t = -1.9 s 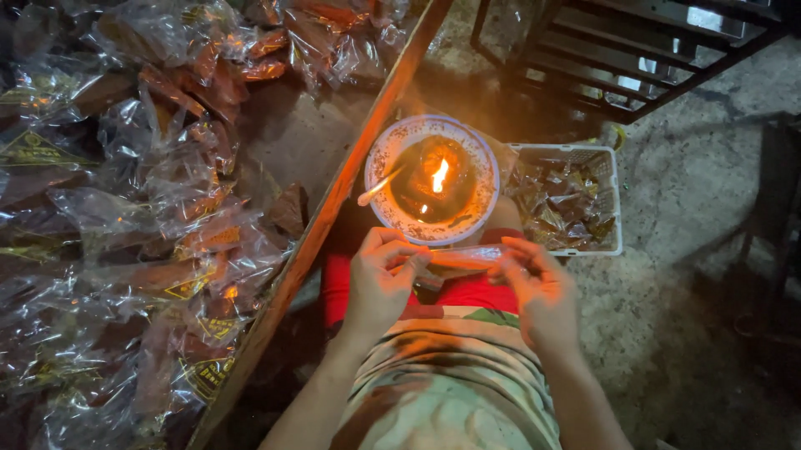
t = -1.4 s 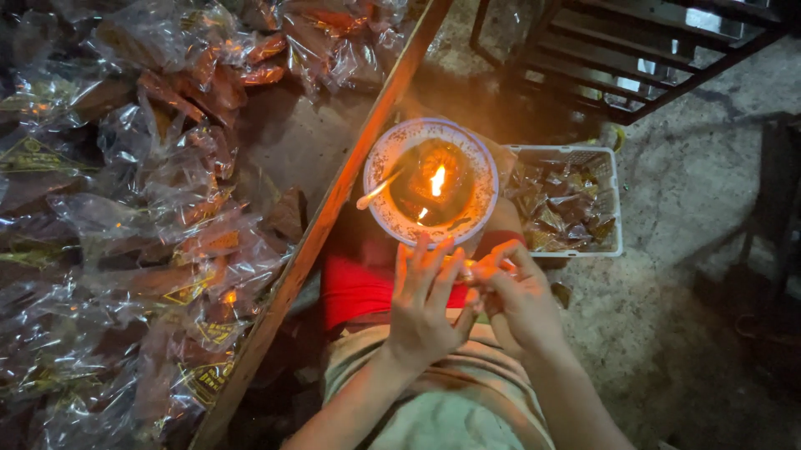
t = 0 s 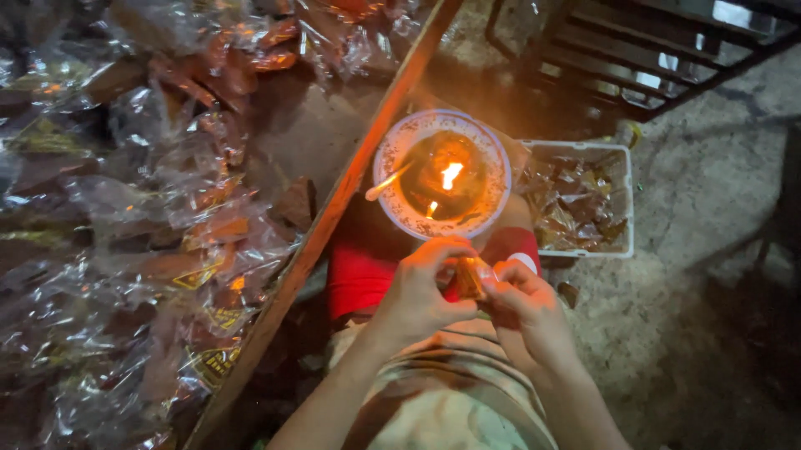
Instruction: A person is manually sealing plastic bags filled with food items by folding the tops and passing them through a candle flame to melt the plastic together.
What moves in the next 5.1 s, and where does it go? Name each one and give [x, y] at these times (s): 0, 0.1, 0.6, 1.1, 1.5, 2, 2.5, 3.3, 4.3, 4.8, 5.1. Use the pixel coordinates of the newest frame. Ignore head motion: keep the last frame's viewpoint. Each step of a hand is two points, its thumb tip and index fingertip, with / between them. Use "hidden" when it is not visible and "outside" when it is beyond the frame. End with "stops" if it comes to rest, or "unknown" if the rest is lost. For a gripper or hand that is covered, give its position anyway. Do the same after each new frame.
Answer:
clear plastic packet of brown food: [468, 278] [478, 282] [559, 228] hidden hidden hidden hidden hidden hidden hidden hidden
clear plastic packet of brown food: hidden hidden hidden [261, 163] [445, 287] [477, 296] [465, 288] [459, 276] [446, 234] [450, 253] [469, 281]
left hand: [478, 302]/[477, 253] [475, 303]/[483, 258] [311, 127]/[267, 107] [247, 194]/[266, 179] [443, 268]/[469, 268] [461, 283]/[465, 279] [445, 279]/[449, 270] [423, 267]/[433, 264] [451, 230]/[458, 244] [472, 266]/[465, 266] [476, 299]/[478, 241]
right hand: [482, 279]/[492, 291] [484, 288]/[492, 288] [570, 265]/[558, 247] [486, 289]/[510, 247] [472, 291]/[473, 311] [485, 288]/[493, 255] [487, 301]/[485, 264] [488, 276]/[476, 266] [540, 259]/[527, 253] [471, 232]/[473, 248] [478, 266]/[482, 273]

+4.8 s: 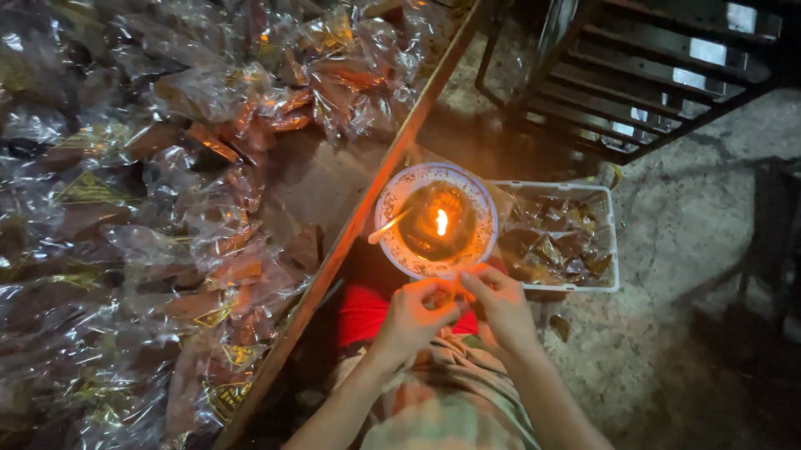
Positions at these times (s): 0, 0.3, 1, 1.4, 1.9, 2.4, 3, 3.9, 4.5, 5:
clear plastic packet of brown food: [444, 294] [461, 318] hidden hidden hidden hidden hidden hidden hidden hidden
clear plastic packet of brown food: hidden hidden [323, 88] [282, 125] [432, 326] [451, 301] [454, 290] [438, 265] [448, 300] [549, 265]
left hand: [463, 306]/[457, 305] [466, 335]/[468, 284] [331, 140]/[351, 101] [272, 96]/[240, 77] [430, 311]/[432, 314] [437, 306]/[439, 290] [435, 290]/[429, 291] [450, 249]/[453, 266] [468, 320]/[456, 284] [384, 192]/[392, 170]
right hand: [462, 275]/[464, 289] [469, 305]/[472, 312] [546, 302]/[541, 302] [546, 303]/[545, 299] [422, 327]/[432, 308] [481, 298]/[491, 297] [468, 292]/[475, 291] [501, 270]/[503, 279] [471, 290]/[483, 310] [549, 285]/[543, 287]

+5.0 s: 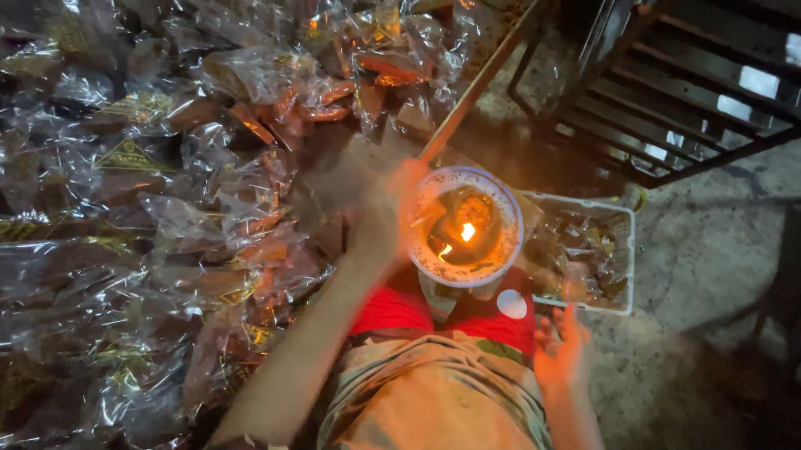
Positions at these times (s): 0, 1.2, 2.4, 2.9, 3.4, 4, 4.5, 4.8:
left hand: [422, 193]/[432, 172] [465, 281]/[471, 285] [453, 294]/[466, 283] [451, 281]/[472, 277] [442, 281]/[453, 274] [474, 275]/[468, 272] [491, 304]/[484, 283] [474, 321]/[482, 282]
right hand: [573, 303]/[565, 304] [469, 279]/[482, 271] [498, 313]/[499, 318] [503, 298]/[490, 285] [496, 285]/[506, 268] [535, 285]/[527, 278] [490, 286]/[491, 285] [485, 296]/[493, 313]

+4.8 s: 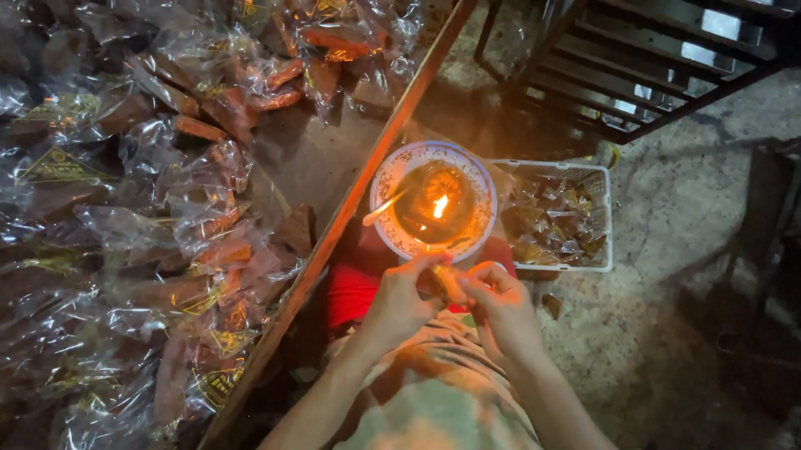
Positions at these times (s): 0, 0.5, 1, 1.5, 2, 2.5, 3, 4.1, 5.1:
clear plastic packet of brown food: [444, 283] [561, 259] hidden hidden hidden hidden hidden hidden hidden
clear plastic packet of brown food: hidden hidden [247, 51] [431, 324] [450, 294] [449, 284] [456, 269] [454, 291] hidden
left hand: [449, 301]/[454, 260] [331, 155]/[339, 137] [218, 42]/[223, 51] [429, 263]/[419, 248] [432, 283]/[437, 288] [419, 277]/[431, 270] [459, 268]/[453, 255] [450, 314]/[469, 264] [251, 203]/[258, 190]
right hand: [458, 274]/[468, 291] [551, 272]/[530, 274] [525, 278]/[518, 275] [422, 309]/[418, 289] [473, 301]/[483, 296] [491, 284]/[482, 288] [497, 263]/[481, 259] [453, 296]/[462, 295] [482, 283]/[489, 262]

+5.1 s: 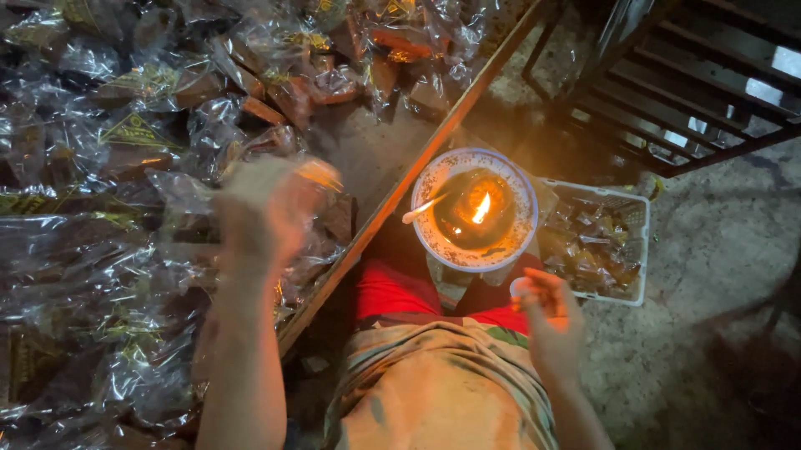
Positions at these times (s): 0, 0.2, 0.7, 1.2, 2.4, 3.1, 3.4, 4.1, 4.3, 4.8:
clear plastic packet of brown food: [304, 183] [465, 318] [493, 298] [505, 292] [497, 282] [473, 257] [485, 271] hidden hidden hidden
left hand: [311, 185]/[320, 174] [480, 292]/[471, 297] [487, 281]/[478, 295] [489, 294]/[485, 287] [476, 276]/[480, 264] [485, 248]/[476, 268] [506, 279]/[495, 280] [403, 203]/[406, 176] [308, 175]/[276, 134] [295, 173]/[306, 163]
right hand: [518, 292]/[527, 272] [453, 326]/[458, 281] [511, 295]/[527, 286] [533, 286]/[542, 278] [511, 280]/[526, 293] [536, 269]/[544, 272] [497, 260]/[498, 265] [576, 290]/[572, 296] [560, 293]/[558, 292] [507, 296]/[522, 276]

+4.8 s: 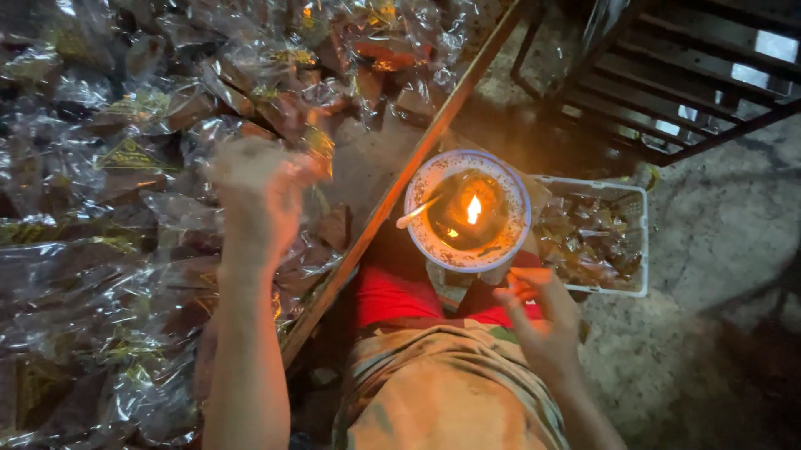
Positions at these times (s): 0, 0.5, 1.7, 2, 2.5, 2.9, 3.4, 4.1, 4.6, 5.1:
clear plastic packet of brown food: [304, 153] [482, 301] [477, 277] [484, 282] [464, 265] [475, 290] [496, 328] hidden hidden hidden
heap of plastic food packets: [188, 228] [188, 228] [188, 228] [188, 228] [188, 228] [188, 228] [188, 228] [180, 209] [218, 181] [230, 169]
left hand: [283, 185]/[292, 174] [478, 289]/[474, 298] [443, 272]/[452, 264] [490, 287]/[482, 274] [484, 255]/[474, 263] [492, 314]/[484, 282] [475, 335]/[503, 280] [129, 141]/[74, 125] [284, 147]/[274, 119] [161, 49]/[142, 34]
right hand: [501, 293]/[513, 273] [485, 265]/[491, 283] [510, 270]/[508, 264] [532, 273]/[525, 267] [529, 271]/[528, 264] [495, 271]/[500, 291] [476, 310]/[476, 307] [590, 338]/[589, 340] [562, 326]/[559, 324] [562, 334]/[560, 332]

